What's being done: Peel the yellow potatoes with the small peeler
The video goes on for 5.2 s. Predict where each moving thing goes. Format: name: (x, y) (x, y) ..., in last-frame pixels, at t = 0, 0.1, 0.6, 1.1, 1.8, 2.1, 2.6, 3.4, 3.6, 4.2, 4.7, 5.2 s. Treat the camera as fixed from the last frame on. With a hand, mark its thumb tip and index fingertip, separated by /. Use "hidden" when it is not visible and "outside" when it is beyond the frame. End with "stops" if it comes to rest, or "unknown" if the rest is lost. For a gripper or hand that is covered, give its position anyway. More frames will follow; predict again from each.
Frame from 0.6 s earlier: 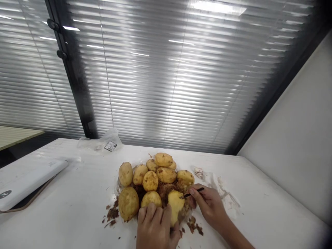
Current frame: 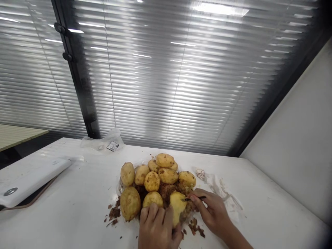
small black-handled peeler: (193, 199) (192, 198) (189, 206) (189, 201) (186, 204) (183, 205) (184, 200) (189, 195) (187, 201) (187, 200) (189, 204) (190, 200)
right hand: (192, 195)/(188, 201) (193, 196)/(188, 201) (189, 205)/(182, 208) (189, 203)/(181, 203) (189, 200)/(182, 200) (186, 202)/(180, 204) (185, 199)/(179, 200) (188, 196)/(183, 199) (187, 199)/(182, 202) (188, 199)/(183, 202) (189, 200)/(184, 203) (192, 202)/(186, 205)

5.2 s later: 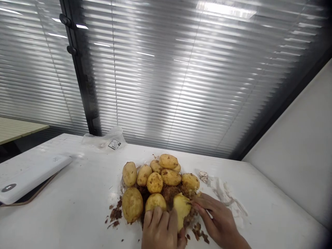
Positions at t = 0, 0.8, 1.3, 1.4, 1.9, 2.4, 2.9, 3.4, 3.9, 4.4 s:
small black-handled peeler: (197, 205) (200, 206) (198, 211) (202, 206) (200, 209) (200, 211) (204, 202) (202, 205) (202, 207) (203, 201)
right hand: (198, 208)/(192, 210) (199, 206)/(194, 210) (200, 207)/(195, 212) (200, 206)/(196, 211) (200, 208)/(197, 213) (200, 206)/(197, 212) (203, 201)/(200, 209) (201, 201)/(199, 211) (202, 203)/(200, 210) (202, 202)/(199, 208)

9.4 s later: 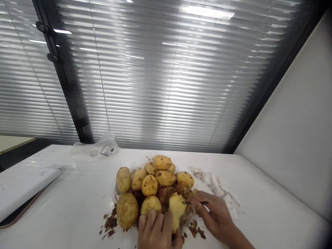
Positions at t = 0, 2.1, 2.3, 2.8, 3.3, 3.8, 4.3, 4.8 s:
small black-handled peeler: (195, 203) (193, 201) (190, 205) (188, 204) (185, 205) (183, 204) (178, 197) (177, 194)
right hand: (194, 201)/(190, 208) (193, 202)/(187, 206) (191, 205)/(186, 210) (189, 206)/(182, 208) (186, 206)/(179, 207) (182, 201)/(177, 204) (174, 197)/(173, 202) (173, 188)/(177, 200)

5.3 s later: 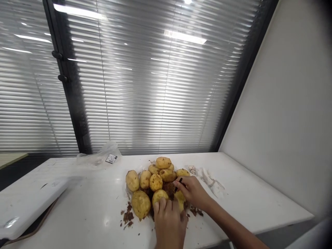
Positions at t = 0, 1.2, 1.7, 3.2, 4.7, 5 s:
small black-handled peeler: (178, 185) (185, 180) (187, 181) (191, 186) (198, 184) (194, 186)
right hand: (175, 178)/(178, 189) (180, 177)/(184, 189) (183, 177)/(188, 189) (186, 181)/(190, 191) (195, 181)/(191, 189) (194, 183)/(190, 190)

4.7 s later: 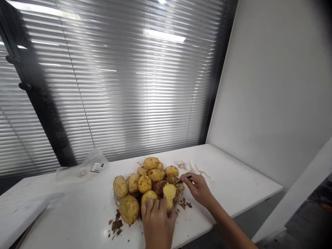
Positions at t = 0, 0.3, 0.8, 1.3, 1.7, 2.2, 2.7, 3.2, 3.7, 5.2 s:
small black-handled peeler: (185, 180) (182, 183) (181, 185) (176, 183) (175, 186) (171, 187) (169, 190) (169, 180) (170, 186) (175, 187)
right hand: (182, 178)/(180, 186) (180, 180)/(179, 187) (178, 180)/(178, 189) (175, 180)/(175, 189) (172, 184)/(174, 193) (171, 184)/(170, 192) (166, 185)/(165, 194) (166, 178)/(168, 188) (166, 180)/(169, 191) (173, 182)/(172, 188)

